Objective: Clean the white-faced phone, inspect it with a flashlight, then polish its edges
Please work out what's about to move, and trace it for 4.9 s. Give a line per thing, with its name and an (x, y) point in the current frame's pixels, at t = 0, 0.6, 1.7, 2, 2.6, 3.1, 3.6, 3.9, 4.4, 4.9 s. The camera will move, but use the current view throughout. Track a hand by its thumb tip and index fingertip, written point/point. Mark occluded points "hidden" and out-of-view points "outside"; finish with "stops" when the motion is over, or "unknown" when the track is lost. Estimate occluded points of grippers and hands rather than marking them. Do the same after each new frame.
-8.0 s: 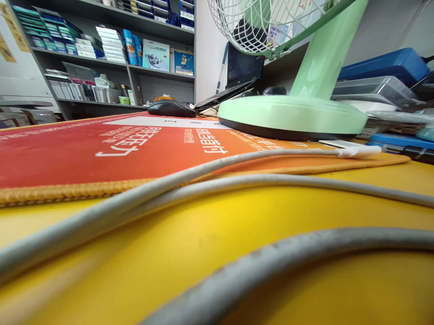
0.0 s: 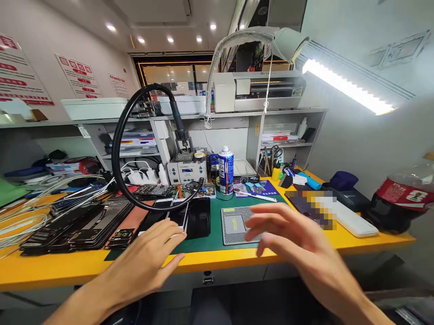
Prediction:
black phone: (199, 218) (199, 218) (202, 216) (202, 215) (169, 256) (93, 251) hidden hidden hidden hidden
left hand: (182, 250)/(189, 236) (190, 237)/(194, 231) (191, 238)/(199, 230) (181, 227)/(187, 218) (149, 245)/(185, 237) (91, 238)/(109, 239) (137, 211)/(133, 211) (142, 215)/(136, 215) (143, 215)/(137, 215) (145, 210)/(125, 219)
right hand: (242, 225)/(237, 213) (208, 215)/(208, 214) (204, 216)/(211, 214) (208, 214)/(219, 216) (176, 253)/(186, 253) (151, 281)/(160, 273) (155, 307)/(162, 296) (162, 303)/(168, 296) (175, 296)/(178, 292) (212, 244)/(205, 247)

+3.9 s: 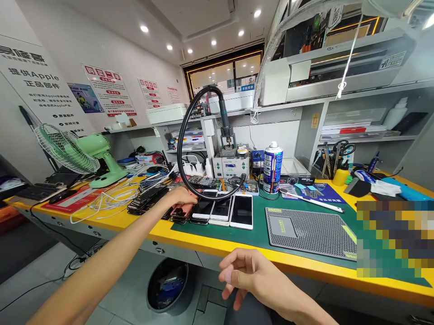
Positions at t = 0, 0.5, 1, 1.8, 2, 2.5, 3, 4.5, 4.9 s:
white-faced phone: (241, 210) (241, 210) (241, 210) (254, 235) (263, 213) (266, 171) (249, 170) (265, 183) (268, 184)
left hand: (194, 199)/(190, 199) (194, 199)/(190, 198) (198, 195)/(184, 200) (220, 254)/(220, 254) (233, 209)/(250, 223) (257, 158)/(279, 159) (242, 158)/(257, 157) (259, 170)/(275, 173) (262, 171)/(280, 174)
right hand: (221, 273)/(222, 270) (233, 272)/(232, 271) (259, 238)/(252, 240) (262, 260)/(252, 251) (281, 237)/(271, 230) (289, 197)/(289, 175) (282, 182)/(284, 173) (297, 194)/(300, 192) (294, 192)/(296, 189)

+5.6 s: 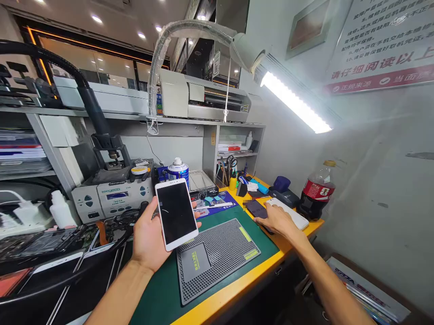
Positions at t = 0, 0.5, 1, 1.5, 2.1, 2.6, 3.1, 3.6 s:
white-faced phone: (176, 212) (178, 214) (180, 214) (179, 215) (167, 211) (165, 209) (172, 213) (175, 214)
left hand: (162, 199)/(188, 198) (164, 200)/(190, 200) (166, 200)/(192, 198) (165, 199)/(191, 198) (153, 196)/(177, 192) (150, 196)/(173, 192) (158, 198)/(183, 198) (161, 199)/(185, 200)
right hand: (257, 217)/(265, 208) (261, 216)/(268, 207) (254, 212)/(259, 200) (200, 179)/(193, 184) (223, 178)/(223, 183) (273, 165)/(268, 168) (251, 184)/(252, 181) (259, 179)/(260, 181)

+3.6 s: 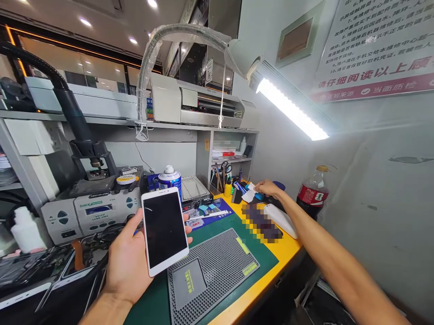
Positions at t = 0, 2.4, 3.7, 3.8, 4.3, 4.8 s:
white cleaning wipe: (249, 194) hidden (224, 251) stops

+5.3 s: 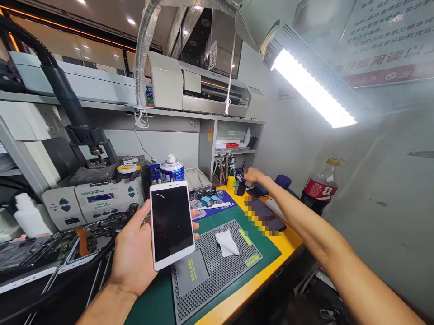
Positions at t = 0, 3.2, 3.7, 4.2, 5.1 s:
white-faced phone: (172, 224) hidden (172, 251) (175, 247) (179, 240)
white cleaning wipe: (227, 242) (156, 281) (182, 220) (190, 213) (189, 216)
right hand: (242, 178)/(245, 176) (153, 288)/(168, 262) (181, 213)/(195, 215) (186, 198)/(200, 205) (189, 219)/(187, 223)

